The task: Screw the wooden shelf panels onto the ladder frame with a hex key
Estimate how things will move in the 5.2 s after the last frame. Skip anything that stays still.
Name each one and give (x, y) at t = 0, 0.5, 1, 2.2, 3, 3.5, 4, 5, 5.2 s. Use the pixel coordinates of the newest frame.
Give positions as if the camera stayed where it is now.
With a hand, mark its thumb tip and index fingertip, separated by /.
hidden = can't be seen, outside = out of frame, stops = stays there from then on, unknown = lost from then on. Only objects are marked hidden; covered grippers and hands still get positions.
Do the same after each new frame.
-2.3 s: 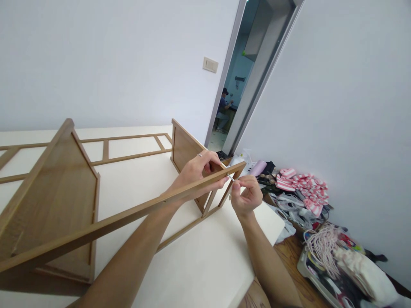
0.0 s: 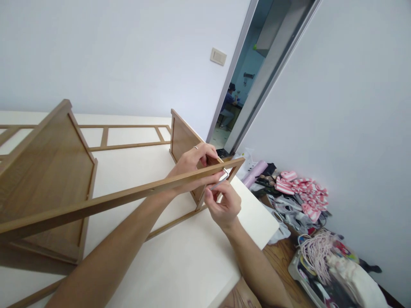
silver hex key: (227, 175) (219, 181) (219, 180) hidden (230, 172) (232, 173) (230, 172) stops
right hand: (207, 188)/(208, 192) (206, 179)/(223, 183) (205, 176)/(218, 180) (226, 156)/(231, 171) (244, 160)/(243, 161) (242, 170)/(245, 160) (237, 172)/(234, 181) (227, 168)/(233, 191) (225, 173)/(236, 194)

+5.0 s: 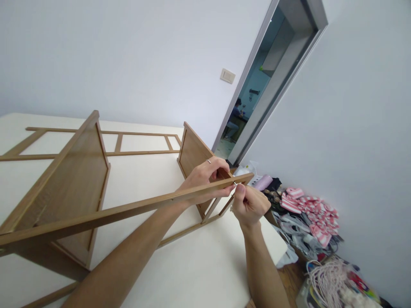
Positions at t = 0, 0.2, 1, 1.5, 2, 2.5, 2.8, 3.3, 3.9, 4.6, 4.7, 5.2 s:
wooden ladder frame: (55, 261) (55, 260) (57, 264) (58, 263) (60, 262) (55, 261) (55, 261) (68, 259) (77, 256) (60, 258) stops
silver hex key: (236, 185) (238, 187) (238, 188) (237, 190) (238, 189) (237, 188) (237, 189) (234, 191) (234, 190) (230, 194) (229, 195) (233, 192)
right hand: (238, 183)/(242, 206) (235, 188)/(245, 210) (237, 190)/(232, 211) (228, 197)/(227, 209) (232, 194)/(222, 210) (233, 191)/(221, 219) (232, 190)/(217, 218) (226, 203)/(233, 211) (227, 200)/(233, 204) (223, 203)/(234, 202) (222, 202)/(233, 203) (224, 192)/(232, 200)

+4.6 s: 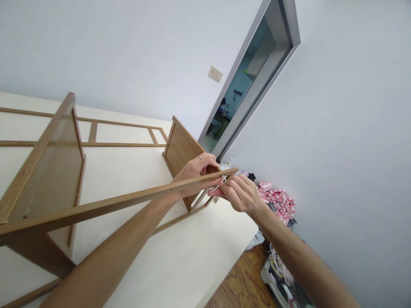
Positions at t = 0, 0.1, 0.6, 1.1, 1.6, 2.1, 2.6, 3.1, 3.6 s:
silver hex key: (217, 186) (217, 186) (221, 183) (222, 181) (223, 179) stops
right hand: (212, 193)/(221, 193) (211, 193)/(220, 193) (213, 184)/(220, 190) (221, 177)/(223, 186) (220, 179)/(230, 192) (226, 174)/(228, 186) (233, 168)/(231, 185) (231, 167)/(229, 179) (236, 164)/(229, 174)

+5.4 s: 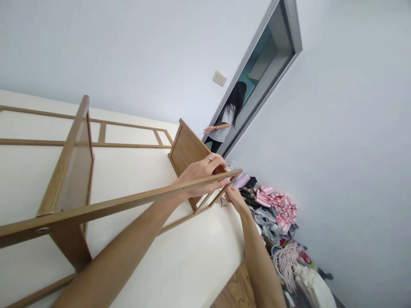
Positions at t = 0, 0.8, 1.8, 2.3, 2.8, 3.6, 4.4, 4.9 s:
wooden ladder frame: (72, 246) (67, 244) (84, 236) stops
wooden shelf panel: (189, 153) (189, 152) (195, 164) stops
small metal screw: hidden hidden hidden hidden hidden hidden (234, 201) (243, 206)
left hand: (226, 179)/(225, 168) (227, 179)/(228, 171) outside/(131, 291) (54, 276)/(56, 264) (59, 269)/(68, 263) (63, 286)/(72, 269) (54, 301)/(61, 285) outside/(47, 300)

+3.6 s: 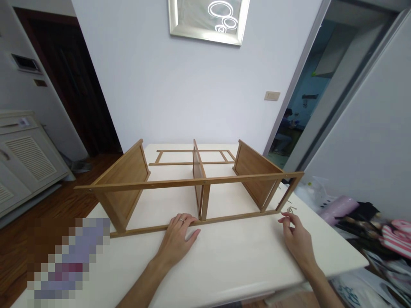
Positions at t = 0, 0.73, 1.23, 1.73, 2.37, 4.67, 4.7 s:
wooden ladder frame: (205, 202) (205, 202) (205, 202) (205, 202) (207, 198) (207, 144) (208, 145)
wooden shelf panel: (256, 174) (256, 174) (256, 174) (256, 174) (256, 174) (158, 89) (159, 92)
wooden shelf panel: (198, 173) (198, 173) (198, 173) (198, 173) (199, 179) (208, 156) (208, 157)
wooden shelf panel: (125, 182) (125, 182) (125, 182) (125, 182) (125, 182) (230, 198) (231, 199)
small metal screw: hidden (307, 210) (315, 212) (315, 228) (315, 228) hidden hidden
left hand: (196, 227)/(198, 222) (194, 232)/(194, 228) (194, 231)/(195, 226) (212, 191)/(207, 177) (214, 171)/(208, 171) (168, 143)/(166, 158) (168, 143)/(166, 158)
right hand: (283, 217)/(283, 216) (301, 209)/(306, 208) (305, 208)/(309, 210) unknown

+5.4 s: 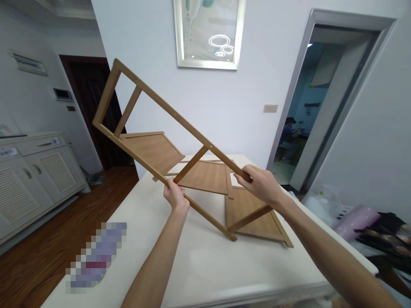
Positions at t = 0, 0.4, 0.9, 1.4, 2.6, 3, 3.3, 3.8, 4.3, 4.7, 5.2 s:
wooden ladder frame: (191, 164) (181, 178) (183, 175) (180, 178) (172, 197) (173, 202) (173, 200) (173, 200) (172, 201) (181, 203) (180, 204)
wooden shelf panel: (154, 151) (136, 178) (139, 175) (138, 174) (150, 194) (151, 201) stops
wooden shelf panel: (204, 176) (201, 187) (198, 194) (199, 194) (201, 199) (202, 202) stops
wooden shelf panel: (254, 214) (254, 214) (254, 213) (255, 216) (252, 211) (250, 207) (249, 204) (254, 205) (257, 197) (245, 184) (247, 185)
right hand: (237, 174)/(246, 181) (226, 175)/(234, 179) (227, 174)/(235, 179) (225, 175)/(233, 178) (205, 183)/(212, 181) (204, 187)/(211, 184) (236, 174)/(240, 175) (288, 227)/(293, 227) (286, 208)/(291, 213) (272, 177)/(270, 186) (269, 182)/(266, 182)

